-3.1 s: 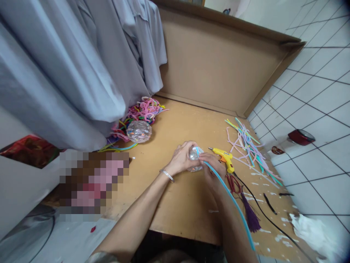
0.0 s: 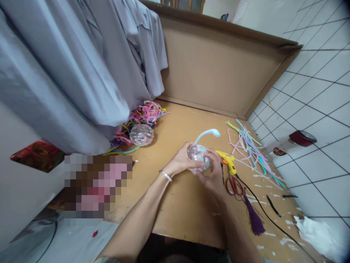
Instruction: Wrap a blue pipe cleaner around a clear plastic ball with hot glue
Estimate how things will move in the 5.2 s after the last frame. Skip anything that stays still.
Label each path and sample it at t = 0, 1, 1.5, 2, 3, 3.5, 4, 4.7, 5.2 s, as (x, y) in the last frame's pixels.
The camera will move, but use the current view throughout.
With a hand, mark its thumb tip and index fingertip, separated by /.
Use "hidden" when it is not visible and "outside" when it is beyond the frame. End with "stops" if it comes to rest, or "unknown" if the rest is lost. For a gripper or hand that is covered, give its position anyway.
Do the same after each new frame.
blue pipe cleaner: (207, 132) (222, 165) (241, 179) (183, 110) (196, 131) (210, 145) (204, 135) (207, 132) (217, 137)
yellow hot glue gun: (227, 159) (227, 159) (227, 159) (227, 159) (227, 159) (227, 159) (227, 159) (225, 156) (235, 153)
left hand: (204, 166)/(196, 145) (208, 171)/(198, 143) (208, 173)/(200, 144) (204, 163)/(195, 141) (207, 167)/(197, 141) (206, 164)/(196, 141) (203, 162)/(194, 141) stops
right hand: (194, 169)/(203, 155) (198, 169)/(207, 157) (197, 171)/(206, 155) (204, 163)/(211, 147) unknown

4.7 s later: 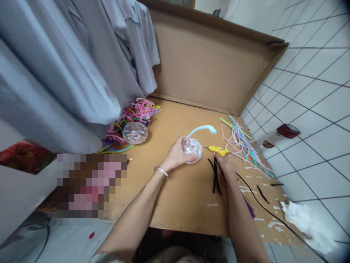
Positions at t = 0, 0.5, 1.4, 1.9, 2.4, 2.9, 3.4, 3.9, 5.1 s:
blue pipe cleaner: (200, 128) (211, 132) (234, 165) (233, 166) (233, 167) (231, 171) (232, 172) (235, 167) (229, 178)
yellow hot glue gun: (218, 150) (226, 147) (219, 149) stops
left hand: (197, 158)/(188, 139) (197, 159)/(188, 140) (197, 163)/(193, 143) (196, 164)/(194, 143) stops

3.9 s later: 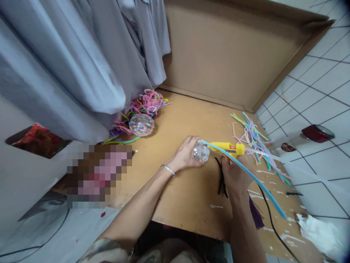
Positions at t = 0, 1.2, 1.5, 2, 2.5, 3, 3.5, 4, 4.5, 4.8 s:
blue pipe cleaner: (247, 171) (238, 182) (238, 182) (232, 181) (240, 179) (232, 181) (234, 169) (239, 166) (239, 183) (245, 184)
left hand: (202, 163)/(203, 141) (202, 163)/(203, 142) (202, 164)/(203, 142) (202, 162)/(202, 142) (203, 163)/(203, 142) (202, 162)/(202, 141) (200, 158)/(196, 136) (203, 164)/(201, 141) (205, 166)/(204, 144) (206, 168)/(204, 145)
right hand: (227, 154)/(231, 155) (227, 156)/(233, 156) (227, 155)/(233, 157) (227, 156)/(232, 156) (226, 155)/(232, 156) (227, 156)/(231, 157) (225, 152)/(232, 155) (228, 155)/(230, 154) (215, 152)/(210, 148) (215, 154)/(210, 151)

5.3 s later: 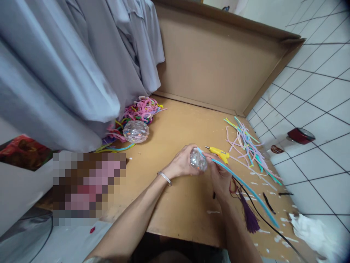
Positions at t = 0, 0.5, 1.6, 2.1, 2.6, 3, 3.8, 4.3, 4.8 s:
blue pipe cleaner: (242, 183) (243, 181) (229, 186) (228, 185) (230, 185) stops

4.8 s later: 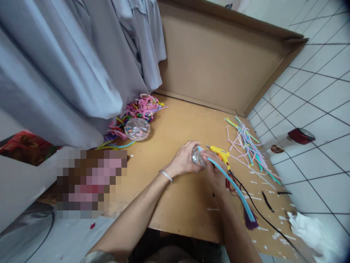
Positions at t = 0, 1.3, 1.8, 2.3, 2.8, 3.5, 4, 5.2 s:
blue pipe cleaner: (231, 181) (227, 184) (194, 145) (200, 135) (198, 131) (205, 164) (216, 184) (220, 194)
left hand: (201, 169)/(201, 146) (201, 170)/(201, 150) (200, 157)/(193, 143) (203, 162)/(195, 143) (202, 161)/(196, 143) (204, 163)/(198, 141) (201, 165)/(204, 147) (202, 172)/(207, 150)
right hand: (204, 158)/(200, 155) (202, 157)/(201, 151) (188, 167)/(198, 145) (190, 164)/(198, 148) (191, 165)/(200, 148) (193, 164)/(203, 149) (209, 158)/(206, 149) (207, 158)/(202, 151)

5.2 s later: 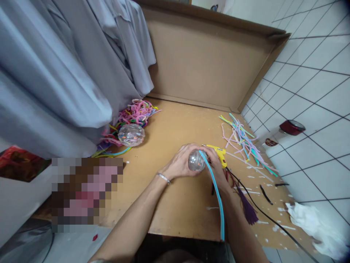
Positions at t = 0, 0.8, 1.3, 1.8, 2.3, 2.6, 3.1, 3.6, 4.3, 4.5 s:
clear faceted plastic ball: (196, 161) (195, 157) (191, 156) (193, 157) (192, 157) (191, 157) (186, 152) (185, 151) (190, 155) (190, 154)
blue pipe cleaner: (217, 191) (216, 179) (195, 130) (193, 127) (194, 124) (192, 123) (169, 114) (170, 113) (197, 131) (209, 136)
yellow hot glue gun: (219, 153) (219, 153) (219, 153) (219, 153) (219, 153) (219, 153) (219, 153) (219, 153) (216, 149) (222, 144)
left hand: (199, 172)/(201, 149) (199, 169)/(198, 147) (196, 160)/(192, 144) (198, 160)/(191, 146) (198, 162)/(192, 147) (199, 159)/(192, 148) (188, 147)/(189, 144) (190, 150)/(184, 141) (196, 160)/(187, 143) (195, 161)/(188, 143)
right hand: (203, 157)/(197, 150) (203, 157)/(201, 149) (195, 164)/(197, 147) (189, 167)/(195, 147) (188, 167)/(195, 147) (187, 167)/(194, 146) (186, 167)/(199, 142) (202, 156)/(206, 144) (215, 151)/(222, 154) (220, 149)/(225, 151)

